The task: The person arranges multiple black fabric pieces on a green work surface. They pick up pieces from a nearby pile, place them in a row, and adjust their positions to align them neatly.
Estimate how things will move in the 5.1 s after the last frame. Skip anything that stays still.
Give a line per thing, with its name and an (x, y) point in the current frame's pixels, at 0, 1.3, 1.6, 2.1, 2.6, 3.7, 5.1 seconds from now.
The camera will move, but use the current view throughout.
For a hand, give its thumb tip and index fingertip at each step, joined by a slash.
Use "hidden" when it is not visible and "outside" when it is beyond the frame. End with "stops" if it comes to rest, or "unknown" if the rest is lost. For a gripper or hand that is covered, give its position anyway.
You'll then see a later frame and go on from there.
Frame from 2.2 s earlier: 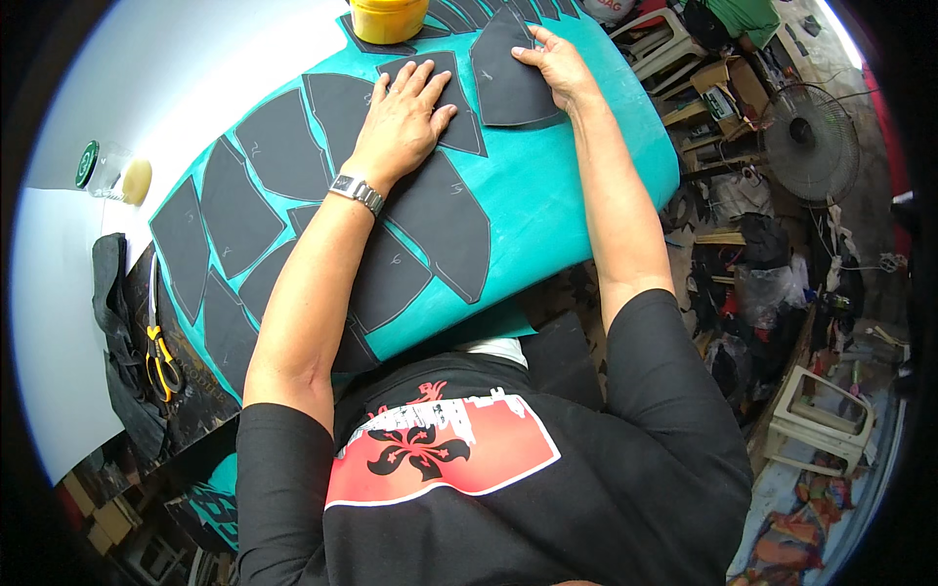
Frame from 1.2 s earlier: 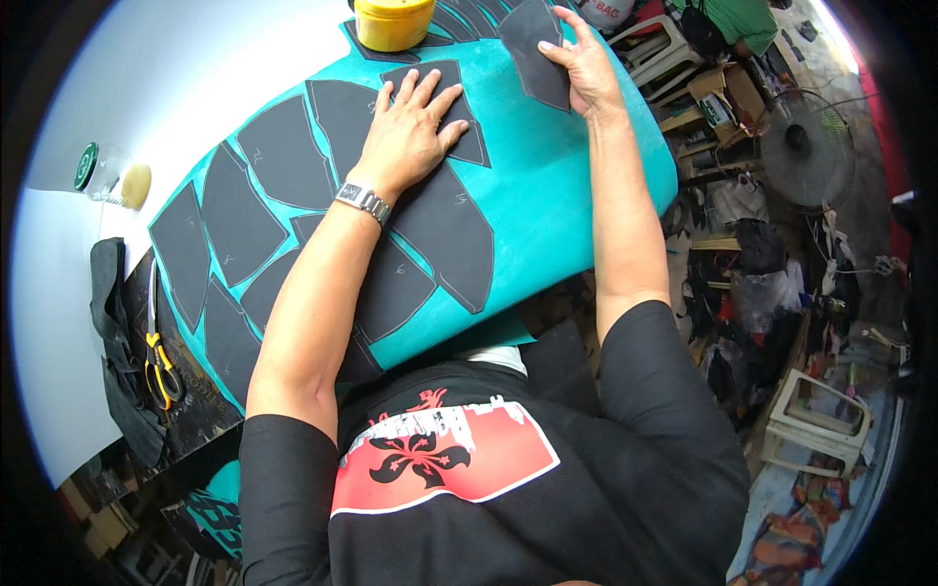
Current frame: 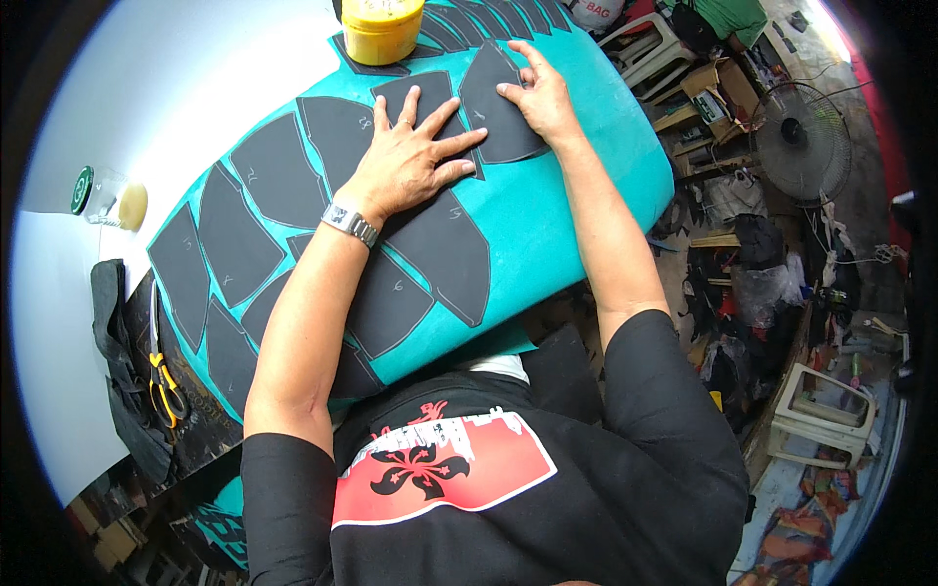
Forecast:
black fabric piece: hidden hidden hidden (134, 461) (129, 440) (237, 287) (564, 116)
left hand: (470, 166)/(480, 132) (475, 199)/(467, 138) (462, 205)/(450, 143) (155, 412)/(140, 403) (165, 457)/(141, 461) (134, 442)/(114, 451) (499, 164)/(494, 134)
right hand: (499, 89)/(509, 46) (445, 83)/(465, 45) (453, 98)/(476, 58) (190, 314)/(162, 291) (162, 444)/(156, 441) (322, 189)/(310, 95) (599, 128)/(595, 109)

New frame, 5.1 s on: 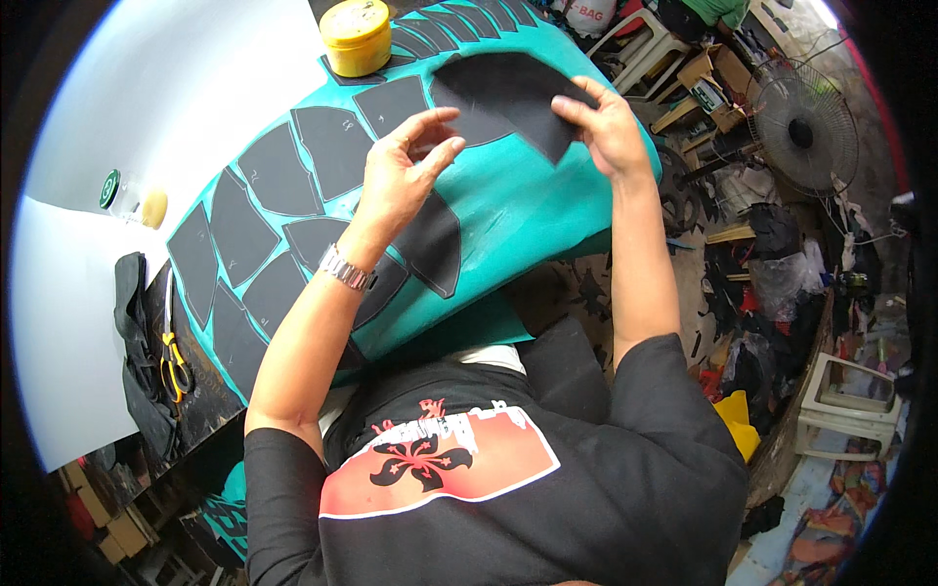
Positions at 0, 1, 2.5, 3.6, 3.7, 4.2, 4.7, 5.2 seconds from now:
black fabric piece: (516, 95) (512, 77) (508, 63) (500, 63) stops
left hand: (459, 145)/(456, 121) (460, 165)/(450, 122) unknown
right hand: (557, 103)/(553, 88) (531, 82)/(548, 73) (514, 53)/(526, 45) (507, 55)/(518, 51) (507, 54)/(517, 50) (507, 58)/(523, 49) (509, 62)/(530, 40) (510, 68)/(513, 55)

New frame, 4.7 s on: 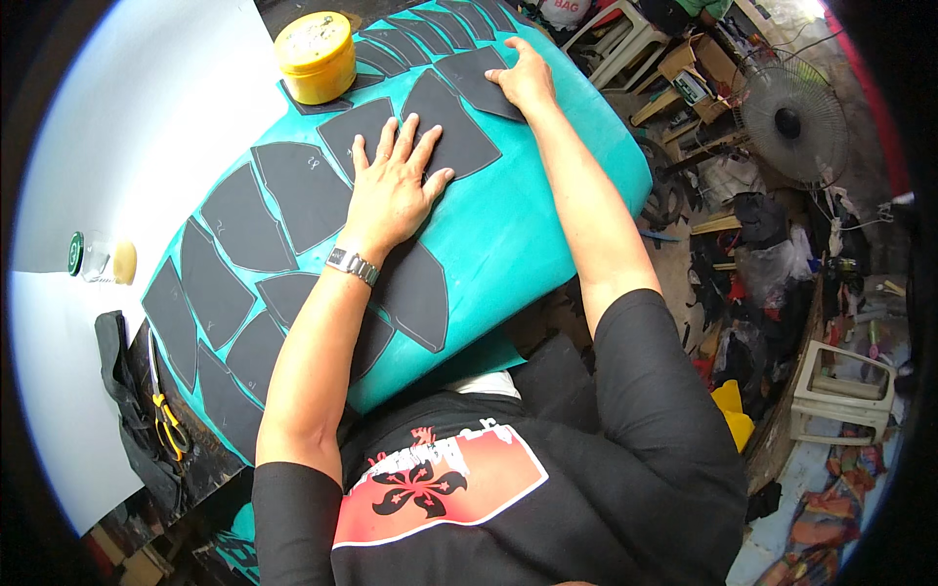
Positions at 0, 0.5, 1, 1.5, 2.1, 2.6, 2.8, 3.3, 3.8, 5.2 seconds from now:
black fabric piece: (478, 79) (474, 80) (482, 94) (478, 99) (483, 105) stops
yellow-handled scissors: (160, 404) (160, 404) (160, 404) (160, 404) (160, 404) (160, 404) (160, 404) (160, 404) (160, 404) (284, 531)
right hand: (487, 71)/(509, 44) (488, 77)/(490, 62) (445, 77)/(444, 46) (421, 58)/(433, 26) (451, 114)/(474, 73) (464, 120)/(483, 77) (468, 114)/(483, 74) (318, 160)/(306, 124) (187, 386)/(172, 381) (283, 530)/(271, 534)

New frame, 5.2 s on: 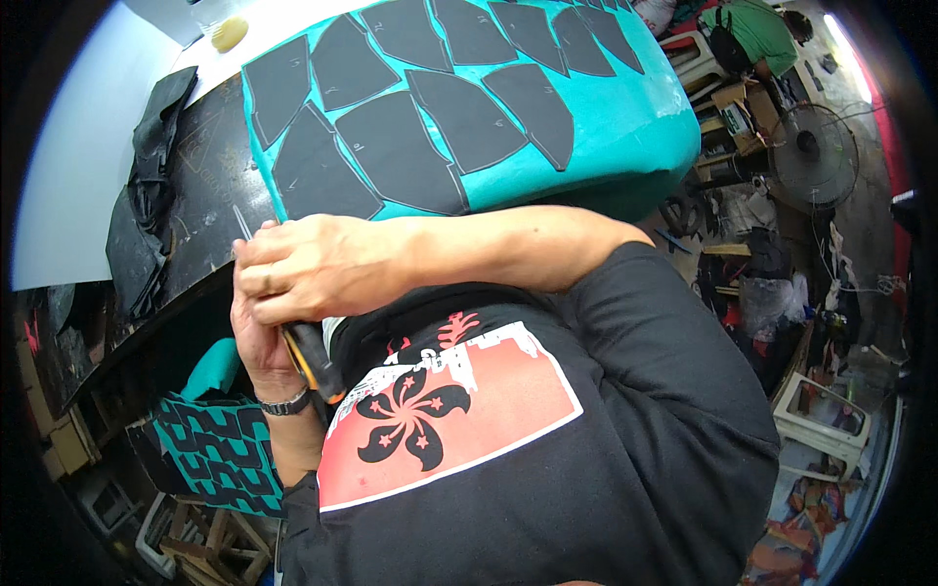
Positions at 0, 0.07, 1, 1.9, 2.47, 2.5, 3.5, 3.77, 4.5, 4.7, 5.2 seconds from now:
yellow-handled scissors: (286, 325) (304, 314) (361, 249) (631, 99) (228, 154) (222, 153) (199, 138) stops
large green sheet: (484, 81) (484, 81) (484, 81) (484, 81) (484, 81) (484, 81) (484, 81) (478, 91) (478, 105) (480, 106) (458, 115)
left hand: (234, 257)/(262, 221) (248, 245)/(276, 217) (327, 237)/(342, 213) (335, 275)/(339, 278) (341, 271)/(341, 266) (339, 270)/(341, 266) (293, 250)/(300, 244) (289, 257)/(294, 250) (274, 283)/(279, 268) (282, 283)/(285, 272) (288, 281)/(278, 274)
right hand: (288, 318)/(271, 313) (311, 309)/(292, 304) (416, 274)/(403, 256) (612, 114)/(611, 114) (236, 155)/(241, 173) (232, 157)/(235, 174) (189, 230)/(149, 193) (158, 255)/(121, 200) (549, 115)/(554, 78) (549, 119)/(554, 81) (557, 118)/(558, 74)

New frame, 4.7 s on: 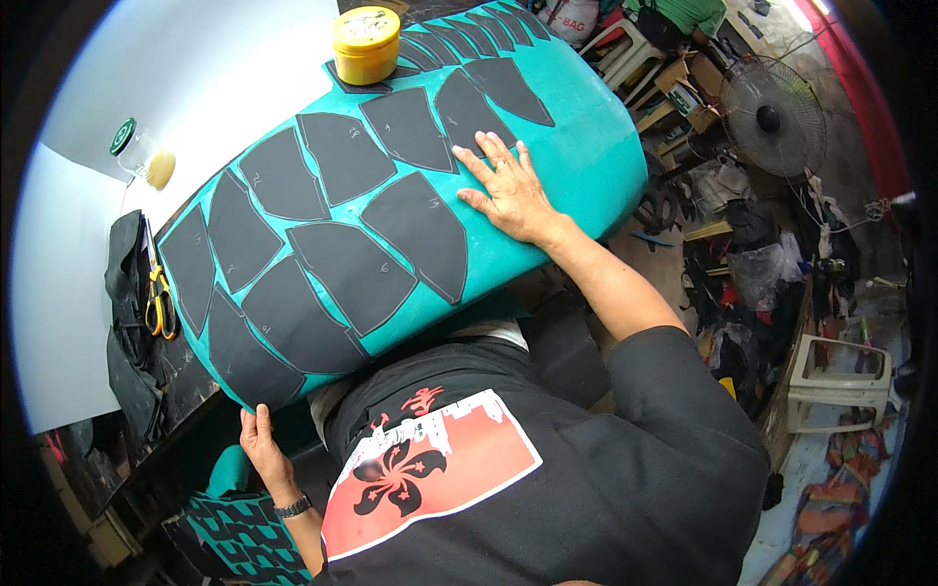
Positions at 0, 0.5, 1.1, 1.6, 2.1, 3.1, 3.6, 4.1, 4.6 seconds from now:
black fabric piece: hidden (135, 378) (135, 378) (135, 378) (135, 378) (131, 389) (109, 378) (194, 374) (409, 232)
large green sheet: (393, 196) (369, 218) (345, 223) stops
left hand: (262, 406)/(263, 393) (265, 405)/(257, 397) (296, 446)/(269, 401) (305, 445)/(296, 427) (242, 452)/(234, 444) (163, 436)/(152, 431) (154, 410)/(145, 407) (179, 425)/(164, 375) (398, 237)/(402, 214)
right hand: (461, 195)/(458, 149) (466, 194)/(456, 145) (333, 401)/(324, 389) (350, 442)/(309, 437) (188, 410)/(176, 410) (157, 403)/(140, 415) (67, 357)/(48, 330) (175, 361)/(142, 328) (441, 209)/(477, 118)

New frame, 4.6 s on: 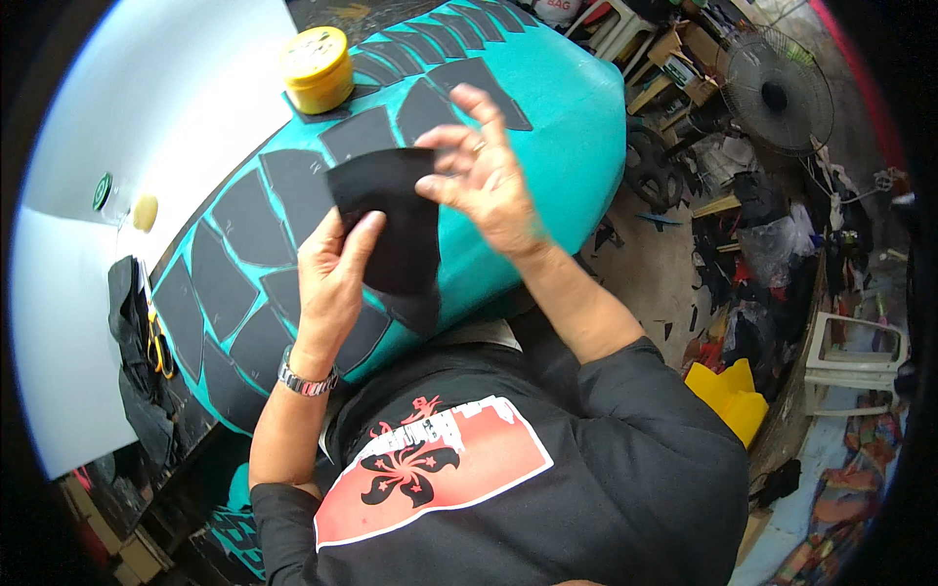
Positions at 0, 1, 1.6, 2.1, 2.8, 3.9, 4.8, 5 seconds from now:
black fabric piece: (391, 220) (534, 77) (530, 83) (528, 85) (519, 73) (531, 85) stops
left hand: (377, 225)/(380, 201) (495, 112)/(485, 79) (503, 102)/(487, 69) (504, 102)/(494, 73) (520, 143)/(523, 104) unknown
right hand: (418, 191)/(448, 96) (558, 95)/(562, 83) (555, 94)/(558, 85) (544, 99)/(558, 81) (519, 104)/(528, 62) (590, 85)/(611, 62) (512, 122)/(538, 88) (517, 123)/(540, 89)

